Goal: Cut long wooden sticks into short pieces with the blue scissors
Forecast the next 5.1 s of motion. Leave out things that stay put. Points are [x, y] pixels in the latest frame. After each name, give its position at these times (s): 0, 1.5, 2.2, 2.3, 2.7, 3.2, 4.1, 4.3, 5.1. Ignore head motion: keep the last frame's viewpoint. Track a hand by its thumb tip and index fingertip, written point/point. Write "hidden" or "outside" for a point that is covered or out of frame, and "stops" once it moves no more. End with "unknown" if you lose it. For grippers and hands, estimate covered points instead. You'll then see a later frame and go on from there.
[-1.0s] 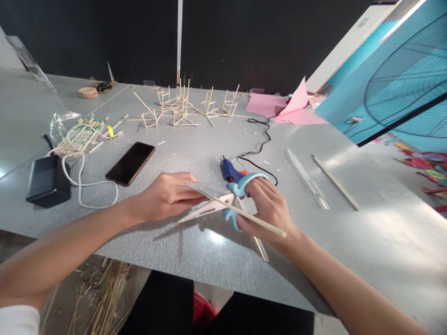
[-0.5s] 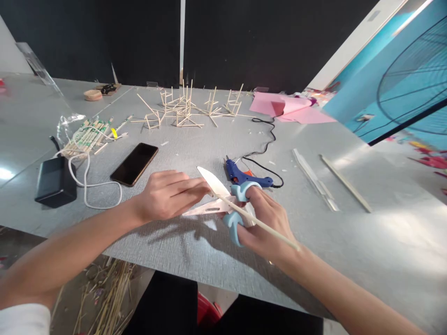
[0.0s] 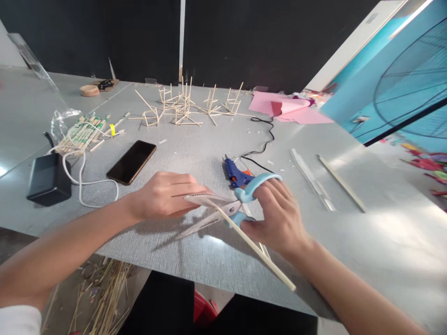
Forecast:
blue-handled scissors: [232, 209] [239, 186] [233, 188] [231, 190] [231, 196] [230, 199] [231, 201] stops
long wooden stick: [249, 242] [230, 163] [232, 161] [235, 164] [245, 183] [248, 196] [248, 222] [249, 227] [249, 228]
left hand: [202, 207]/[211, 205] [213, 197]/[220, 200] [210, 194]/[216, 199] [208, 195]/[216, 194] [207, 196]/[219, 194] [204, 197]/[218, 194] [199, 199]/[212, 198] [198, 200]/[207, 198] [199, 201]/[212, 203]
right hand: [239, 207]/[240, 198] [230, 198]/[245, 199] [226, 202]/[240, 200] [226, 202]/[241, 200] [231, 203]/[241, 201] [232, 205]/[242, 202] [243, 208]/[242, 201] stops

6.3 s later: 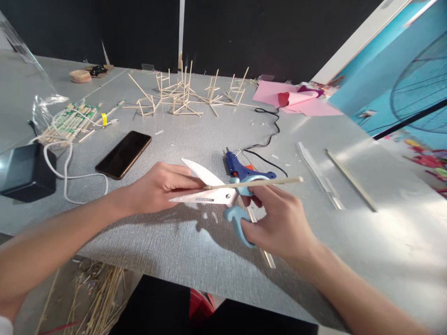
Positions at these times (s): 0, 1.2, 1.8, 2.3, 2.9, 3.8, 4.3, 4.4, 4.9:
long wooden stick: [253, 183] [250, 167] [252, 170] [252, 171] [272, 224] [274, 206] [270, 201] [270, 201] [265, 199]
right hand: [239, 208]/[249, 208] [226, 208]/[243, 211] [224, 209]/[242, 210] [224, 210]/[240, 211] [242, 208]/[243, 197] [233, 209]/[239, 203] [233, 207]/[241, 202] [234, 207]/[241, 202] [237, 207]/[244, 205]

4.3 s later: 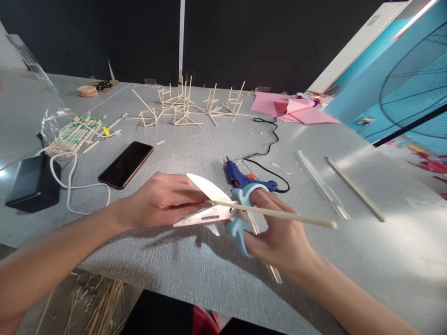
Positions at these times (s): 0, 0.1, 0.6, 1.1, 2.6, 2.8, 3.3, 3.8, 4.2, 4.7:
long wooden stick: [271, 213] [272, 213] [266, 211] [263, 216] [265, 198] [264, 199] [265, 198] [265, 198] [265, 198] [266, 202]
left hand: [203, 210]/[221, 211] [203, 209]/[221, 211] [202, 210]/[215, 209] [202, 208]/[208, 208] [208, 210]/[218, 212] [206, 209]/[217, 210] [208, 209]/[217, 210] [207, 210]/[218, 210] [206, 210]/[218, 210] [208, 212]/[217, 215]

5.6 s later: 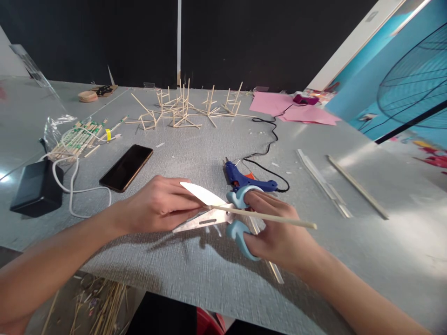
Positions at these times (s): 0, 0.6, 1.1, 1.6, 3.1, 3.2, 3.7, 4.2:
blue-handled scissors: [229, 214] [231, 216] [232, 216] [251, 226] [286, 233] [282, 231] [287, 235] [283, 230]
long wooden stick: [261, 216] [265, 218] [282, 217] [288, 255] [290, 247] [286, 236] [286, 271] [276, 222]
short wooden stick pieces: hidden hidden [210, 206] [211, 220] [214, 223] [212, 220] [209, 231] [213, 229]
left hand: [203, 214]/[209, 220] [206, 216]/[214, 221] [214, 215]/[214, 219] [216, 233]/[220, 238] [220, 235]/[225, 231] [220, 235]/[225, 232] [216, 235]/[224, 246] [215, 236]/[223, 238]
right hand: [242, 223]/[242, 220] [244, 222]/[246, 222] [241, 219]/[245, 220] [230, 227]/[233, 220] [236, 234]/[233, 222] [235, 232]/[234, 220] [226, 232]/[226, 225] [236, 230]/[233, 220]

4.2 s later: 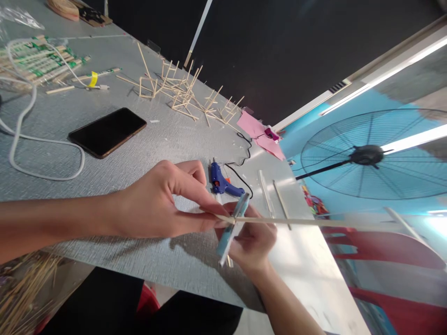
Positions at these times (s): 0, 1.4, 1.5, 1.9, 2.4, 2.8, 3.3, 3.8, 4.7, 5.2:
blue-handled scissors: [234, 226] [234, 200] [240, 193] [203, 194] [171, 189] [147, 170] stops
long wooden stick: [300, 222] [289, 185] [278, 166] [277, 143] [266, 197] [247, 175] [254, 223] [255, 220] [238, 220] [236, 224]
short wooden stick pieces: [225, 219] [220, 185] [214, 171] [209, 156] [213, 190] [203, 175] [224, 227] [226, 202] [218, 194] [216, 193]
left hand: [224, 226]/[238, 229] [223, 194]/[226, 204] [219, 183]/[217, 197] [217, 164]/[215, 183] [212, 200]/[209, 203] [208, 185]/[204, 192] [231, 237]/[218, 251] [228, 207]/[229, 219] [225, 204]/[223, 211] [224, 206]/[221, 210]
right hand: [219, 222]/[221, 213] [214, 206]/[220, 195] [220, 199]/[225, 193] [209, 207]/[212, 200] [188, 211]/[181, 204] [205, 201]/[201, 206] [232, 201]/[240, 244] [241, 196]/[225, 188] [207, 210]/[210, 190] [207, 212]/[212, 184]

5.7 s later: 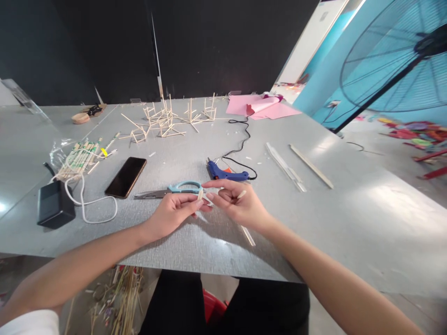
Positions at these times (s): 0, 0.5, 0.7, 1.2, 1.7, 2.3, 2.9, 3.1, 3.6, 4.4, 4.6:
long wooden stick: [239, 196] [237, 193] [234, 195] [239, 193] [242, 215] [230, 227] [242, 208] [242, 196] [240, 198] [238, 202] [242, 197]
short wooden stick pieces: [200, 195] [201, 200] stops
left hand: [206, 202]/[212, 206] [204, 207]/[206, 211] [201, 208]/[204, 208] [203, 210]/[212, 211] [202, 212]/[207, 222] [203, 211]/[205, 226] [206, 209]/[210, 215] [205, 208]/[209, 208] [199, 206]/[203, 204] [199, 210]/[206, 208] [198, 210]/[205, 208]
right hand: [207, 195]/[201, 190] [204, 198]/[204, 201] [204, 198]/[205, 202] [208, 195]/[207, 203] [211, 202]/[206, 201] [214, 203]/[208, 203] [215, 195]/[210, 193] [209, 195]/[206, 199] [206, 198]/[205, 202] [206, 199]/[207, 203] [208, 198]/[206, 197]

